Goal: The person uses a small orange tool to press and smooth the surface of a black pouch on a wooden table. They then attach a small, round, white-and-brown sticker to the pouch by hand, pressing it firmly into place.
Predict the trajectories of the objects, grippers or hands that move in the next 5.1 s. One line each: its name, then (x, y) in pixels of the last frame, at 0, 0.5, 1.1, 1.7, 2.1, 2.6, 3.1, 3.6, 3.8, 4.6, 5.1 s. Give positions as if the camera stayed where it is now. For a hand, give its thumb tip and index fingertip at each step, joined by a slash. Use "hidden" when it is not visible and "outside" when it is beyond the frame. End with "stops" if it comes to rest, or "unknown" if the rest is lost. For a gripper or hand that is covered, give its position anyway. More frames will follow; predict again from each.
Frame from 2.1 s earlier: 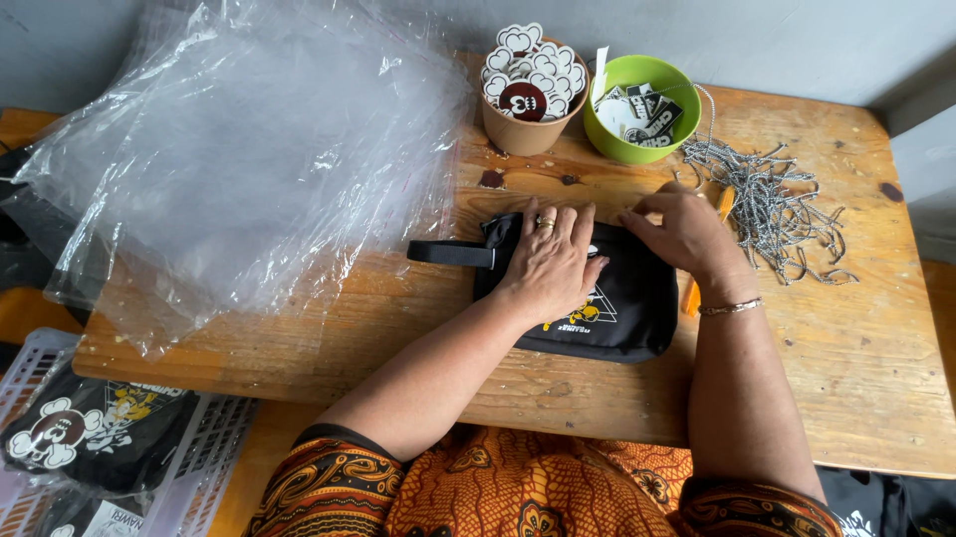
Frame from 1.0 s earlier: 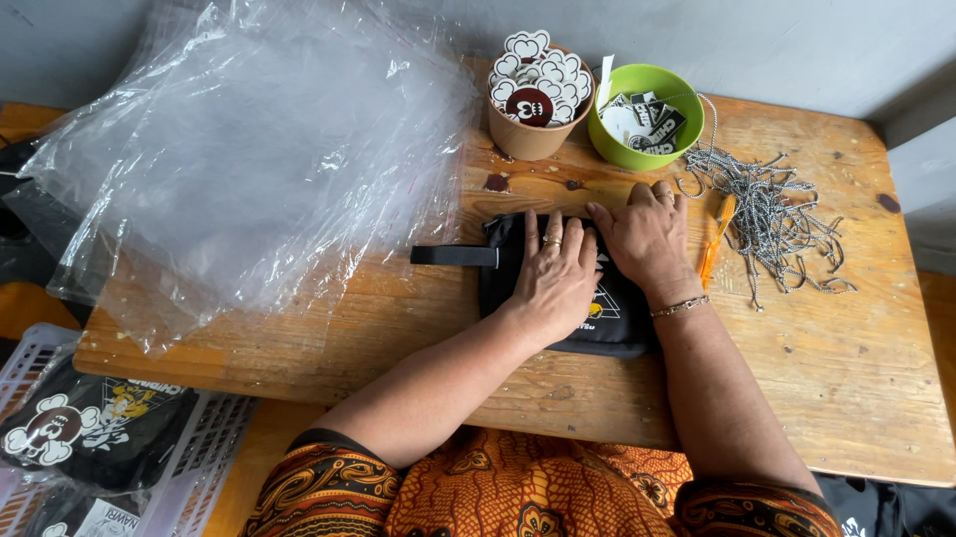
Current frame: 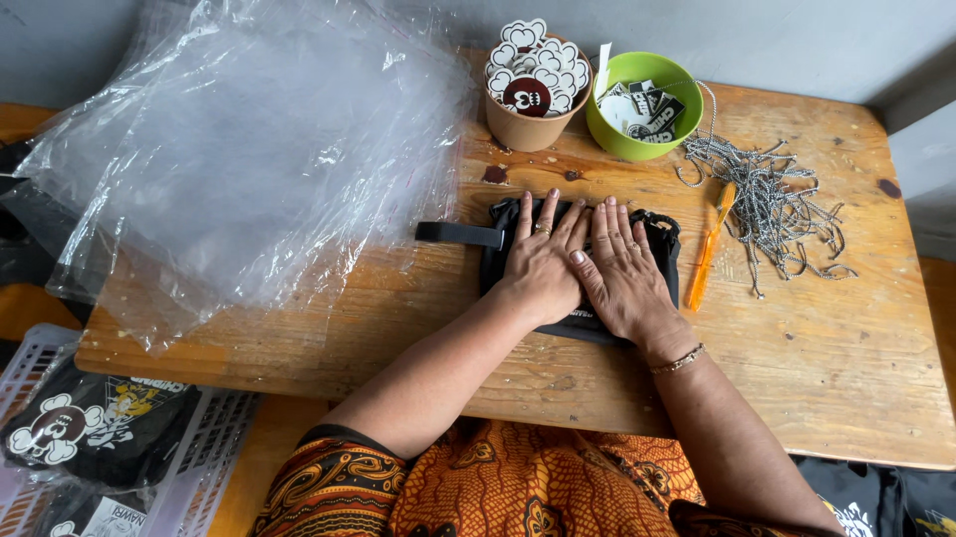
black printed pouch with strap: (580, 272) (580, 269) (581, 262) (578, 263) (578, 263) (578, 264) (578, 266) (574, 259) (570, 255) stops
left hand: (583, 262)/(592, 212) (589, 246)/(580, 212) (579, 241)/(563, 228) (534, 200)/(517, 191) (543, 193)/(521, 189) (524, 191)/(520, 179) (576, 250)/(569, 211) (581, 246)/(564, 202) (576, 245)/(572, 198) (637, 269)/(606, 216) (614, 244)/(573, 202)
right hand: (572, 255)/(599, 210) (577, 250)/(600, 206) (572, 258)/(597, 203) (562, 260)/(595, 205) (560, 261)/(593, 206) (559, 260)/(590, 202) (574, 264)/(578, 221) (594, 254)/(630, 210) (572, 279)/(576, 221) (571, 281)/(592, 222) (568, 280)/(592, 224)

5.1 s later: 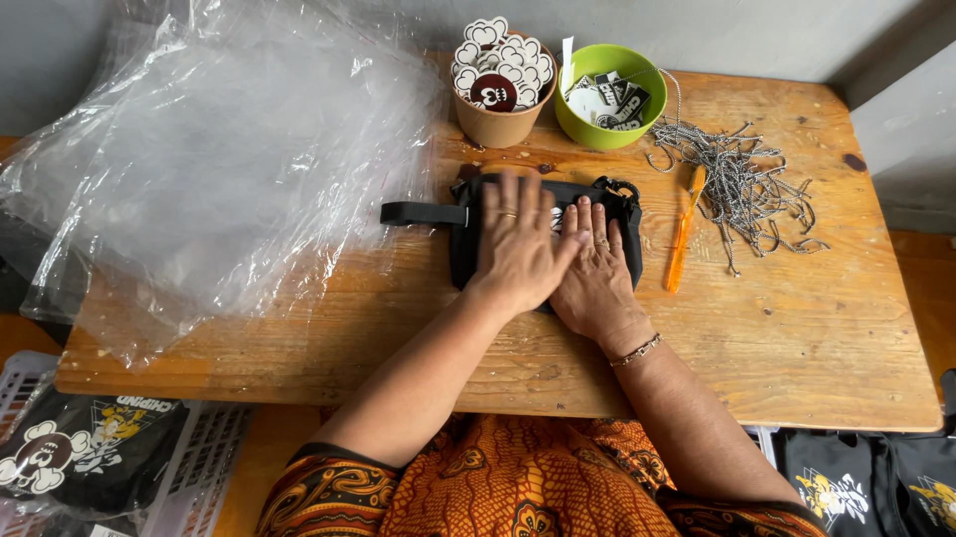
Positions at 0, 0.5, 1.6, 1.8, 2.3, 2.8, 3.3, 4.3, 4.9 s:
left hand: (587, 231)/(546, 195) (566, 240)/(543, 201) (554, 251)/(531, 198) (553, 253)/(527, 199) (565, 217)/(543, 194) (582, 234)/(552, 201) (585, 234)/(560, 190) (561, 223)/(513, 190) (521, 230)/(516, 191)
right hand: (548, 272)/(567, 215) (556, 223)/(558, 181) (546, 243)/(566, 201) (548, 242)/(566, 201) (549, 251)/(565, 202) (565, 243)/(570, 196) (557, 248)/(566, 205) (552, 243)/(565, 191) (536, 245)/(514, 199)

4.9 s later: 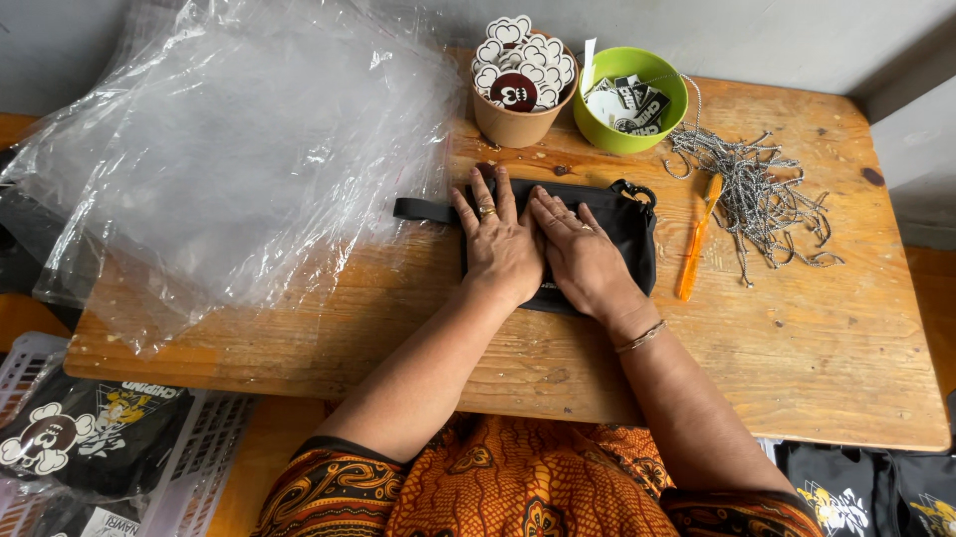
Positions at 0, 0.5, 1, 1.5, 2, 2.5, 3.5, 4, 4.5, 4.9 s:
left hand: (535, 232)/(531, 192) (550, 228)/(535, 189) (554, 231)/(536, 186) (556, 227)/(537, 185) (553, 226)/(533, 184) (629, 247)/(584, 199) (574, 208)/(507, 170) (580, 219)/(507, 172) (583, 224)/(521, 178) (573, 230)/(547, 188)
right hand: (549, 248)/(529, 201) (536, 254)/(558, 203) (549, 249)/(587, 203) (552, 258)/(597, 214) (552, 243)/(585, 204) (562, 268)/(580, 207) (548, 257)/(583, 207) (548, 259)/(585, 208) (554, 261)/(585, 207) (573, 243)/(587, 204)

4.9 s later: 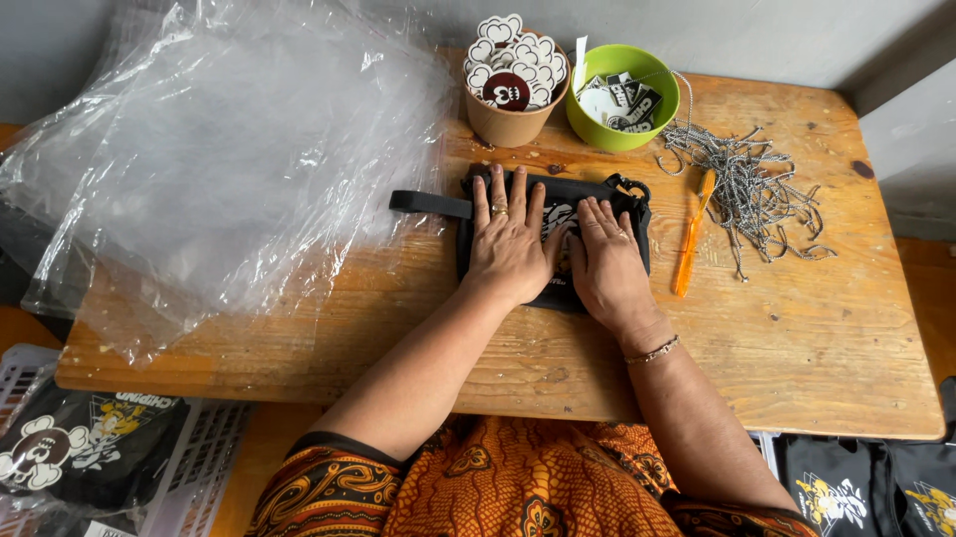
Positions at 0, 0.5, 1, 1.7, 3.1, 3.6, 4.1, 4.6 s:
left hand: (568, 228)/(540, 187) (557, 233)/(542, 186) (556, 236)/(542, 192) (564, 237)/(549, 194) (538, 214)/(513, 177) (579, 230)/(556, 191) (563, 240)/(556, 192) (565, 239)/(555, 192)
right hand: (568, 241)/(580, 202) (548, 233)/(552, 193) (515, 249)/(534, 201) (516, 243)/(541, 193) (551, 248)/(569, 194) (578, 238)/(591, 192) (555, 240)/(587, 198) (559, 236)/(585, 197)

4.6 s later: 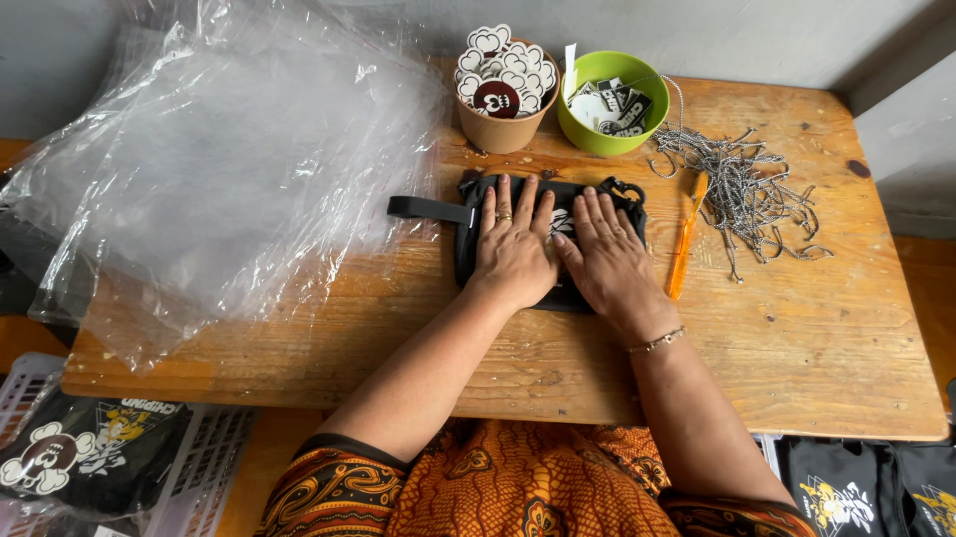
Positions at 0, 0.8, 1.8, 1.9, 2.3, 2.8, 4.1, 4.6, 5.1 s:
black printed pouch with strap: (551, 245) (548, 246) (552, 247) (552, 248) (571, 244) (571, 245) (563, 249) (558, 268) (556, 268)
left hand: (559, 242)/(548, 196) (563, 238)/(547, 193) (533, 213)/(509, 159) (528, 218)/(506, 161) (521, 198)/(493, 169) (500, 193)/(499, 159) (504, 167)/(494, 184) (517, 215)/(517, 211) (493, 173)/(498, 189)
right hand: (552, 239)/(578, 200) (601, 243)/(606, 237) (542, 233)/(562, 190) (543, 231)/(563, 190) (564, 214)/(577, 187) (516, 204)/(530, 154) (539, 200)/(551, 174) (511, 227)/(517, 199) (510, 219)/(519, 189)

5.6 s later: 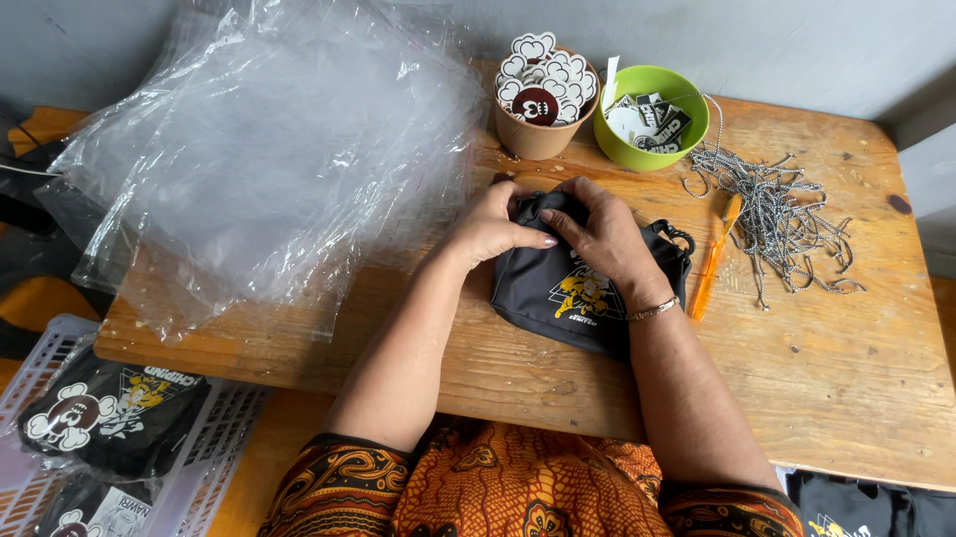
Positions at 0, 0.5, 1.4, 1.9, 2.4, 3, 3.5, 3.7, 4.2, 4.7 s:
black printed pouch with strap: (589, 274) (586, 259) (585, 264) (587, 257) (585, 261) (586, 263) (566, 263) stops
left hand: (555, 245)/(537, 199) (535, 225)/(513, 186) (534, 206)/(503, 149) (582, 213)/(574, 179) (574, 238)/(569, 196) (576, 250)/(575, 208) (559, 257)/(555, 214) (556, 257)/(554, 216) (636, 230)/(626, 200) (616, 229)/(617, 200)
right hand: (542, 214)/(550, 197) (548, 239)/(557, 210) (521, 258)/(544, 214) (528, 284)/(534, 225) (583, 268)/(610, 222) (568, 268)/(607, 220) (561, 279)/(600, 231) (593, 253)/(601, 231) (618, 244)/(623, 263) (580, 133)/(589, 126)

